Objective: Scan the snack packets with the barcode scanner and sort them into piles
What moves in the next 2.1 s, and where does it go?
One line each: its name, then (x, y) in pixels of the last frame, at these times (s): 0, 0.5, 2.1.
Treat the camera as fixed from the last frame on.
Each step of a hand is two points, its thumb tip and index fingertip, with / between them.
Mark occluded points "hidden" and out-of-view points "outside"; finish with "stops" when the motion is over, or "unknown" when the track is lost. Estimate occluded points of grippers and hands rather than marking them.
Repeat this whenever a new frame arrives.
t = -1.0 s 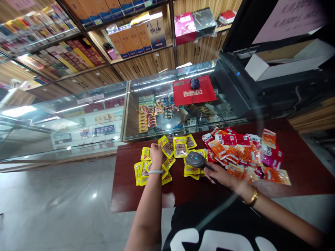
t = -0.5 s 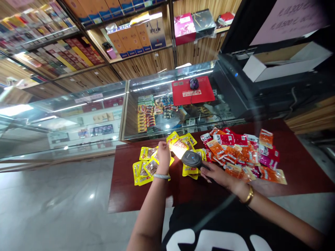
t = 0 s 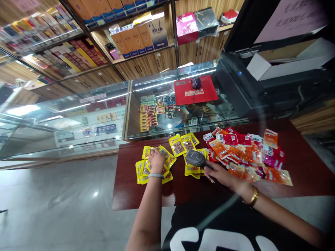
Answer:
gray barcode scanner: (196, 159) (195, 161) (198, 166)
yellow snack packet: (166, 158) (168, 160) (182, 159)
left hand: (166, 156)/(158, 150) (163, 153)/(162, 152) (181, 161)/(180, 162)
right hand: (202, 168)/(202, 170) (202, 170)/(199, 170) (206, 175)/(204, 177)

